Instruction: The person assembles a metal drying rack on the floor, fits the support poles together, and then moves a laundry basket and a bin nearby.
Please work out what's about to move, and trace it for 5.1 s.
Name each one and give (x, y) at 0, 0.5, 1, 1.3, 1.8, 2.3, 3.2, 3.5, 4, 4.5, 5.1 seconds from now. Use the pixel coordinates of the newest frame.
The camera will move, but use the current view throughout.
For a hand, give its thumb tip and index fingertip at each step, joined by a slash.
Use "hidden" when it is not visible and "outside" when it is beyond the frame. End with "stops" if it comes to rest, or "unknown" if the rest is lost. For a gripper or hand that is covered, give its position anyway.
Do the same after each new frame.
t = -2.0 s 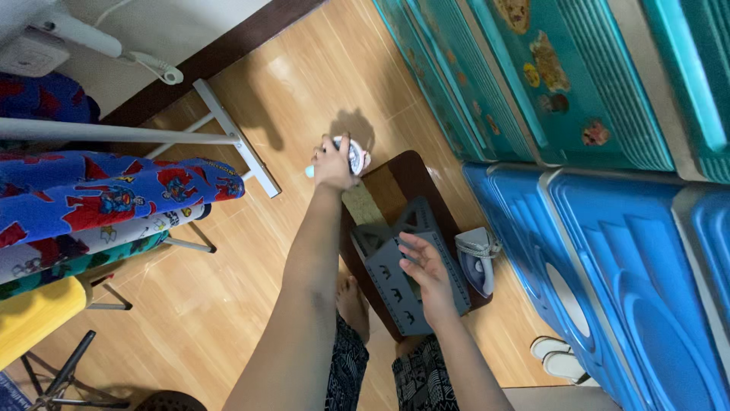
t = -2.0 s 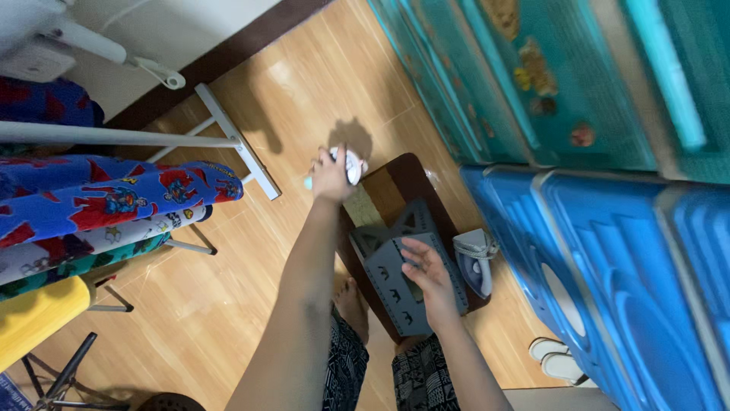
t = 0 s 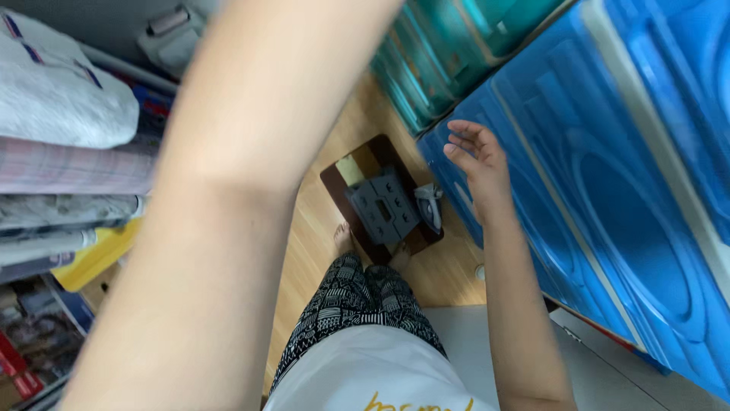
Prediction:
grey folding step stool: (383, 210) (383, 210) (383, 210) (400, 186) (403, 216) (399, 219) (254, 351) stops
purple and white clothes iron: (429, 207) (429, 207) (429, 207) (433, 200) (428, 203) (412, 196) (367, 196) (363, 189) (375, 188) (334, 193) (267, 210)
brown striped floor mat: (365, 174) (365, 174) (365, 174) (365, 174) (365, 174) (365, 174) (365, 174) (405, 216) (377, 160) (353, 225) (353, 225)
right hand: (445, 154)/(451, 131) (438, 240)/(441, 234) (455, 254)/(468, 249) (458, 242)/(474, 235) (461, 232)/(469, 225) (453, 220)/(460, 215) (410, 203)/(415, 201) (401, 200)/(405, 195) (419, 207)/(423, 204) (389, 233)/(393, 229) (330, 198)/(332, 192)

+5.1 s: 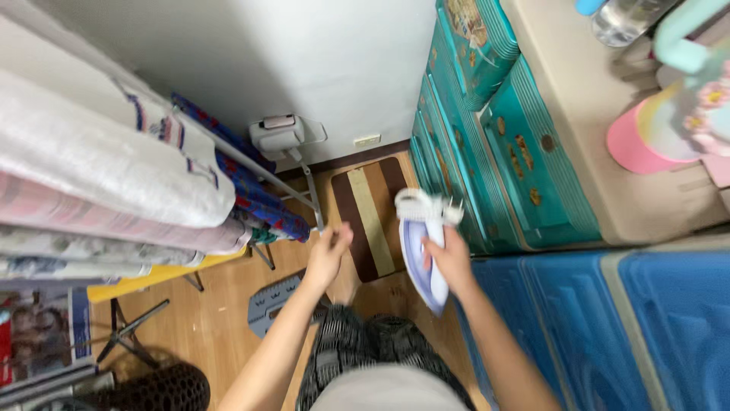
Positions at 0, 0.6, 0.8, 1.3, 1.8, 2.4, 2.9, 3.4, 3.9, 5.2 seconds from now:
purple and white clothes iron: (423, 245) (548, 217) (577, 207) (507, 260) (431, 405) outside outside outside outside (157, 334)
left hand: (348, 235)/(344, 229) (390, 185)/(381, 179) (403, 187)/(397, 185) (433, 253)/(420, 234) (398, 363)/(388, 346) outside outside outside outside (159, 312)/(151, 302)
right hand: (426, 239)/(428, 235) (495, 172)/(494, 168) (519, 176)/(517, 173) (473, 233)/(472, 227) (412, 343)/(393, 328) outside outside outside outside (207, 318)/(204, 296)

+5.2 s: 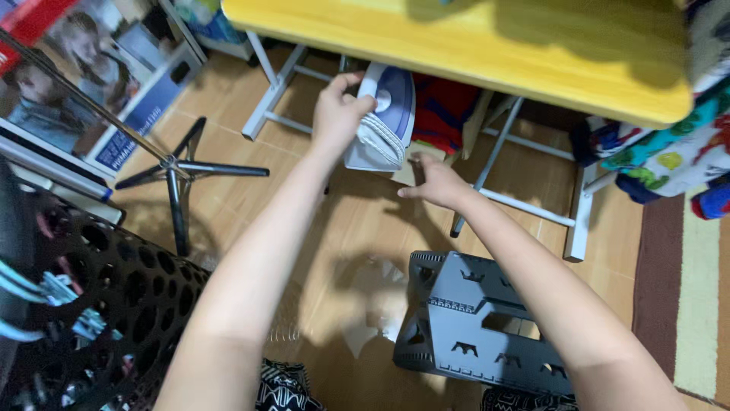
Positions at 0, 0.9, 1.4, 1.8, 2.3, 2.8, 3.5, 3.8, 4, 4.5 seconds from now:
grey folding step stool: (485, 320) (485, 320) (485, 320) (510, 342) (475, 328) (417, 315) (419, 333) (414, 313) (416, 332) (412, 343)
purple and white clothes iron: (382, 114) (388, 105) (434, 141) stops
left hand: (373, 99)/(366, 77) (441, 79)/(425, 60) (459, 274)/(456, 266) (437, 278)/(416, 302) (391, 280)/(395, 299) (324, 272)/(340, 274) (315, 257)/(339, 257) (330, 261)/(348, 263) (305, 233)/(313, 223) (391, 290)/(396, 239)
right hand: (399, 192)/(412, 154) (432, 152)/(453, 129) (474, 241)/(481, 222) (504, 334)/(496, 318) (457, 292)/(450, 280) (401, 263)/(401, 258) (404, 261)/(403, 257) (397, 263)/(400, 260) (401, 266)/(401, 261) (392, 282)/(395, 254)

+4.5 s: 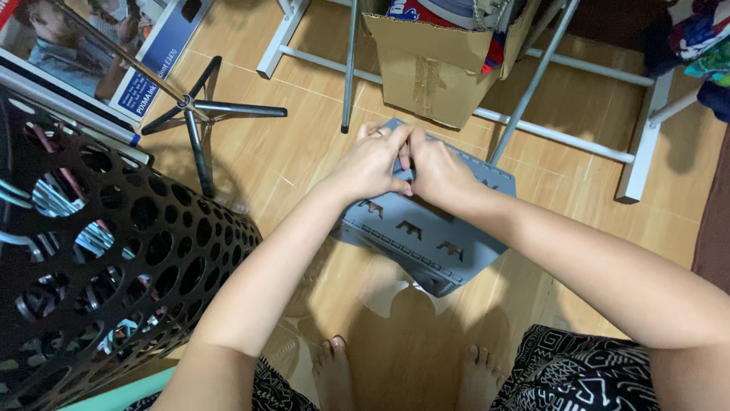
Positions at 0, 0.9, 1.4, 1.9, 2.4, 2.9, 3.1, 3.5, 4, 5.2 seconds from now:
grey folding step stool: (422, 217) (410, 193) (390, 175) (384, 166) (383, 178) (364, 175) (364, 181) (373, 179) (345, 175) (300, 117)
left hand: (409, 193)/(416, 139) (385, 162)/(385, 158) (362, 143)/(340, 137) (353, 138)/(337, 133) (352, 138)/(341, 132) (368, 153)/(350, 134) (377, 152)/(350, 132) (337, 169)/(343, 134) (376, 159)/(372, 130) (353, 158)/(358, 145)
right hand: (411, 186)/(415, 157) (524, 124)/(530, 113) (486, 148)/(466, 160) (516, 139)/(481, 151) (456, 170)/(451, 185) (437, 194)/(438, 137) (426, 191)/(437, 149) (438, 187)/(444, 144) (405, 184)/(417, 142) (375, 167)/(377, 114)

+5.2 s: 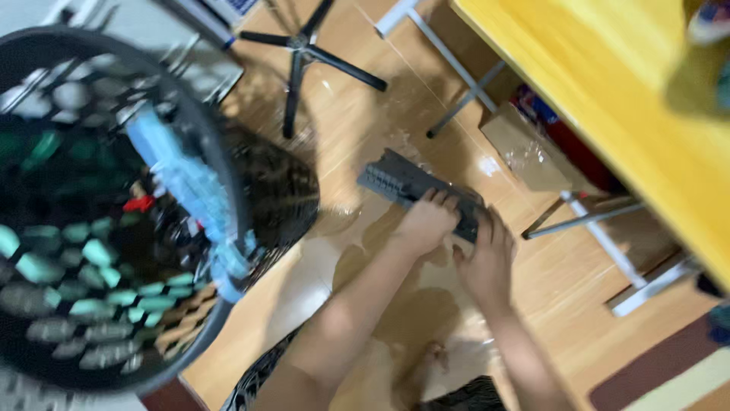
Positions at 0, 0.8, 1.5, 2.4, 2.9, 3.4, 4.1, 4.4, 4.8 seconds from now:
grey folding step stool: (416, 192) hidden hidden (64, 167) (80, 166) (31, 191) stops
black perforated basket of hangers: (131, 205) (83, 219) (273, 309) (101, 237) (90, 224) (152, 234) (239, 352) stops
right hand: (457, 250)/(478, 216) (241, 309)/(258, 288) (387, 298)/(423, 274) (101, 205)/(79, 143) (108, 190)/(81, 134) (122, 192)/(109, 144) outside unknown

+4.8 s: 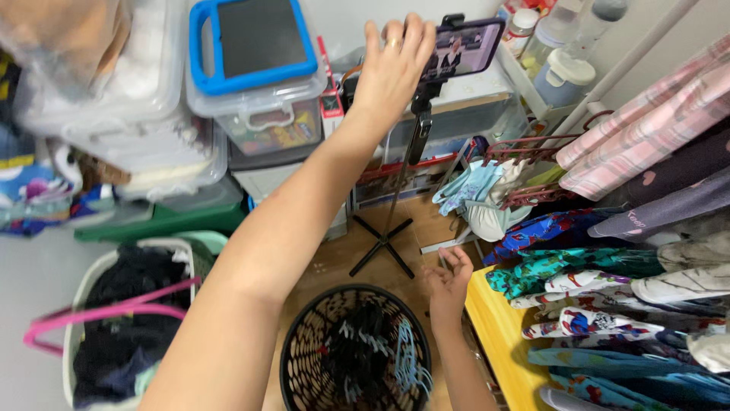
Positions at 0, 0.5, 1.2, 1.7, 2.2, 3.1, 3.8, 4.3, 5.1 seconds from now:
left hand: (410, 60)/(421, 19) (431, 87)/(448, 52) outside outside outside outside outside outside unknown
right hand: (431, 272)/(454, 248) (421, 305)/(436, 282) (330, 388)/(330, 384) outside/(259, 409) outside outside outside outside outside

